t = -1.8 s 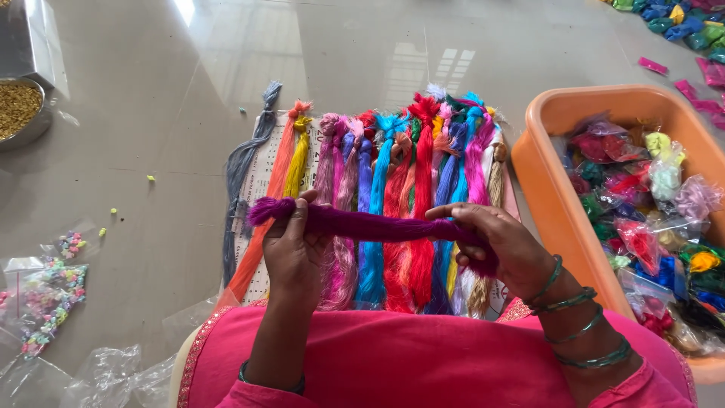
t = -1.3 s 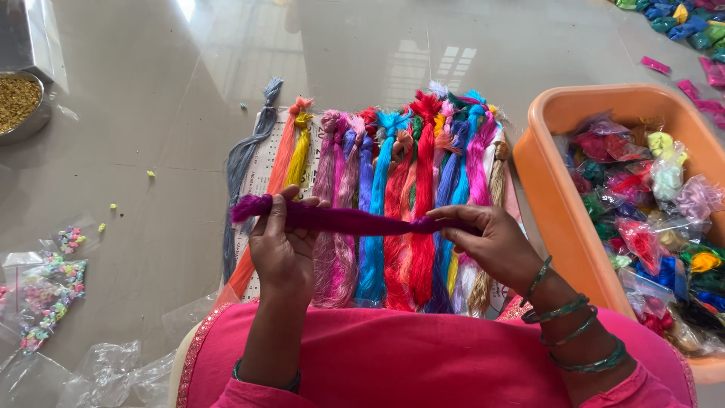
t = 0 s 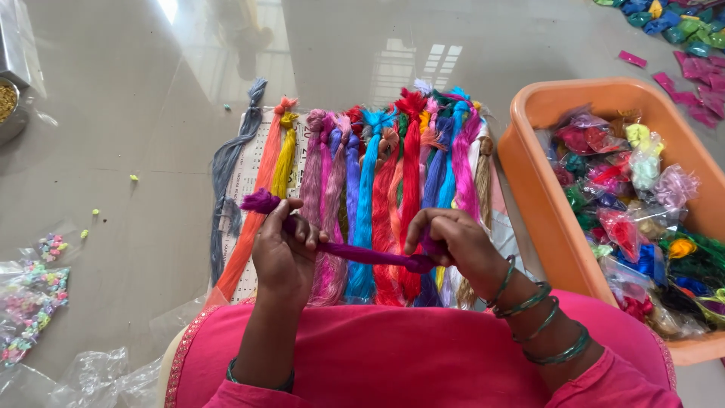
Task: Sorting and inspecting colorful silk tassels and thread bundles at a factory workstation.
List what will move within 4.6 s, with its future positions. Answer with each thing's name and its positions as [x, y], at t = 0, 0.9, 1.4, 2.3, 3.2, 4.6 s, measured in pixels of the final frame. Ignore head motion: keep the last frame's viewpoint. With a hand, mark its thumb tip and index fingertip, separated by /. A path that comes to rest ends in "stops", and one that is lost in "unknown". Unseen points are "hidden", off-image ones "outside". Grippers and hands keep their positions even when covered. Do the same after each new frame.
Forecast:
purple silk thread bundle: [362, 255] [349, 246] [359, 233] [360, 263] [392, 233] [339, 243]
left hand: [280, 205]/[297, 204] [267, 198]/[285, 198] [276, 201]/[292, 196] [341, 218]/[352, 212] [390, 241]/[383, 235] [271, 200]/[288, 189]
right hand: [435, 225]/[415, 240] [415, 272]/[417, 288] [426, 226]/[413, 251] [408, 267]/[410, 276] [416, 221]/[405, 211] [391, 257]/[385, 273]

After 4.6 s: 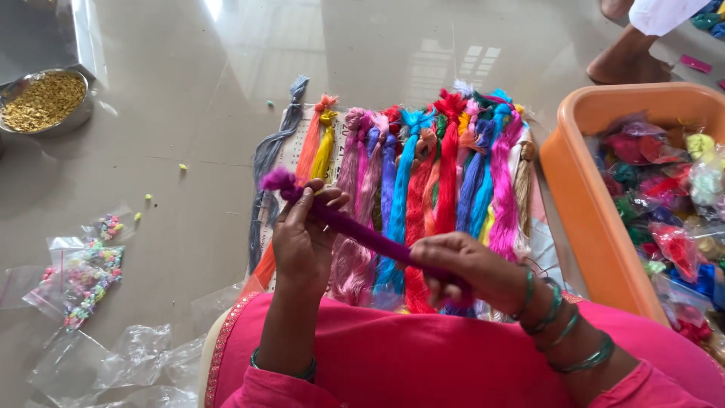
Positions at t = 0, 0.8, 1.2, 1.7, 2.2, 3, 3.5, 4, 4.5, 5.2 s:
purple silk thread bundle: [368, 238] [372, 237] [352, 269] [354, 341] [353, 369] [337, 389] outside outside outside outside
left hand: [304, 192]/[320, 182] [288, 198]/[297, 192] [277, 254]/[279, 246] [266, 369]/[260, 349] [210, 389]/[238, 373] [187, 398]/[186, 382] [315, 405]/[310, 365] [439, 407]/[441, 395] [382, 398]/[385, 383] outside/[399, 406]
right hand: [420, 254]/[412, 270] [450, 230]/[424, 223] [441, 258]/[420, 256] [471, 315]/[445, 300] [480, 359]/[462, 334] [468, 370]/[445, 355] [470, 386]/[441, 359] [464, 369]/[428, 362] outside/[409, 370] [415, 405]/[412, 372]

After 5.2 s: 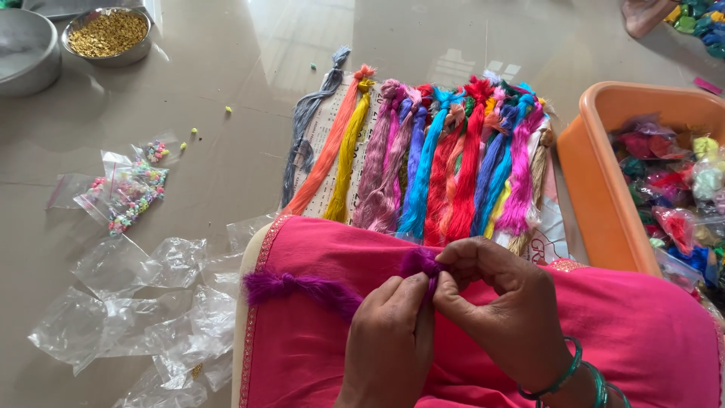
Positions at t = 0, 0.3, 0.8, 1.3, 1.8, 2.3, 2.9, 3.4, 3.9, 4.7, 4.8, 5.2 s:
purple silk thread bundle: [347, 301] [334, 301] [340, 289] [327, 290] [317, 286] [320, 291] [320, 285] [315, 285] [314, 282] [415, 293] [416, 300] [416, 283]
left hand: [429, 299]/[429, 279] [428, 300]/[423, 272] [427, 292]/[422, 262] [424, 296]/[429, 286] [417, 303]/[421, 294] [419, 301]/[420, 296] [409, 288]/[398, 284] [410, 289]/[413, 288] [408, 288]/[406, 293] [400, 284]/[402, 286] stops
right hand: [441, 281]/[442, 257] [450, 279]/[452, 254] [437, 293]/[443, 271] [439, 302]/[441, 279] [432, 306]/[433, 284] [435, 310]/[436, 289] [419, 314]/[419, 276] [437, 291]/[432, 277] [415, 315]/[408, 275] [454, 306]/[440, 288] [459, 305]/[444, 287] [475, 253]/[449, 274]

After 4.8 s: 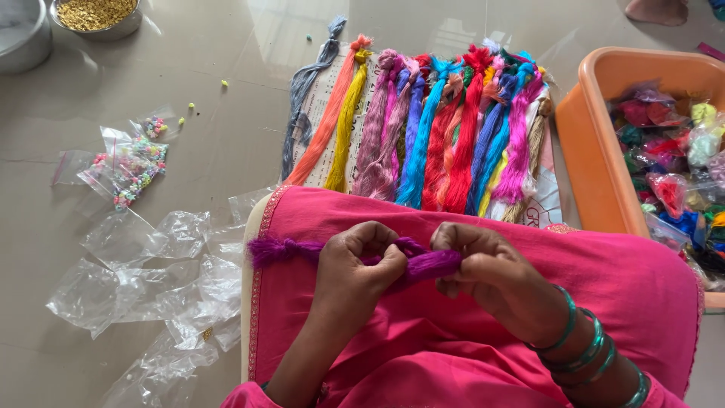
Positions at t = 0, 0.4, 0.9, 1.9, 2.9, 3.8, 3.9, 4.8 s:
purple silk thread bundle: [413, 265] [413, 249] [408, 263] [425, 272] [578, 116] [586, 85] [590, 95] [596, 100]
left hand: [398, 249]/[400, 252] [399, 249]/[400, 253] [377, 234]/[377, 207] [408, 285]/[412, 264] [374, 249]/[366, 227] [401, 171]/[401, 171] [417, 177]/[402, 155] [419, 212]/[392, 160]
right hand: [456, 269]/[440, 252] [472, 218]/[446, 240] [528, 198]/[502, 182] [408, 303]/[391, 243] [633, 103]/[611, 75] unknown

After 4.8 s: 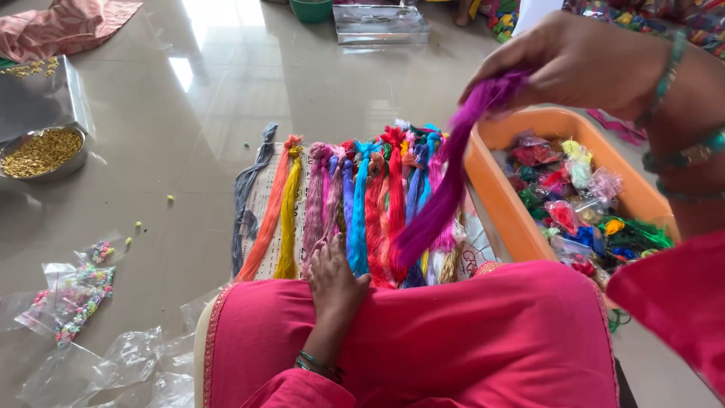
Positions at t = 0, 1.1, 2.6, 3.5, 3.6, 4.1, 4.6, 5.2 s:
purple silk thread bundle: [453, 170] [389, 185] [455, 142] [407, 181] [408, 185] [409, 183] [407, 184] [397, 192]
left hand: [365, 276]/[331, 235] [403, 197]/[393, 188] [371, 278]/[348, 247] [356, 254]/[360, 250] [361, 259]/[356, 250] [427, 231]/[383, 167] [414, 196]/[418, 192] [383, 189]/[403, 192]
right hand: [495, 93]/[483, 78] [400, 189]/[396, 172] [506, 72]/[506, 51] [441, 115]/[428, 105] [441, 113]/[428, 103] [423, 109]/[413, 137] [423, 106]/[426, 144] [434, 109]/[432, 158]

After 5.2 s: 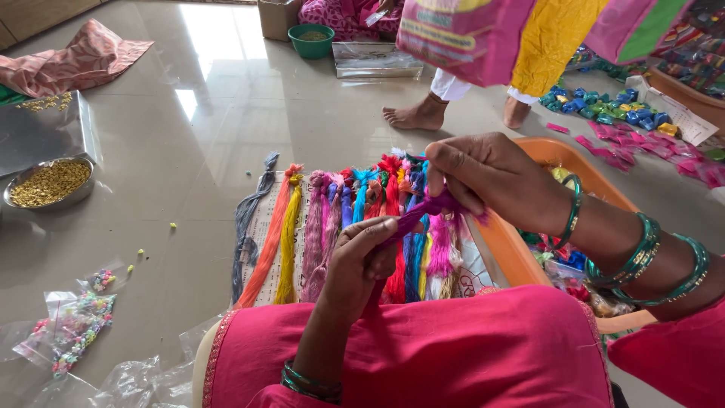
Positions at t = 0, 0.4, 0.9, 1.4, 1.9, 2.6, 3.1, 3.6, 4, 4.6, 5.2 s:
purple silk thread bundle: [402, 227] [406, 231] [405, 231] [391, 221] [420, 221] [428, 229] [436, 244] [443, 262] [451, 281] [435, 260] [424, 199]
left hand: [389, 223]/[408, 226] [408, 232]/[416, 227] [417, 242]/[425, 233] [388, 222]/[406, 223] [394, 269]/[388, 267] [430, 238]/[436, 238] [426, 255]/[435, 268] [414, 265]/[423, 284] [434, 290]/[443, 286] [438, 284]/[398, 200] [377, 280]/[365, 261]
right hand: [438, 149]/[437, 194] [426, 241]/[428, 225] [445, 205]/[434, 199] [451, 193]/[436, 200] [468, 163]/[458, 163] [456, 198]/[446, 196] [428, 255]/[394, 228] [440, 281]/[421, 266] [477, 287]/[456, 272] [441, 224]/[439, 205] [470, 136]/[471, 127]

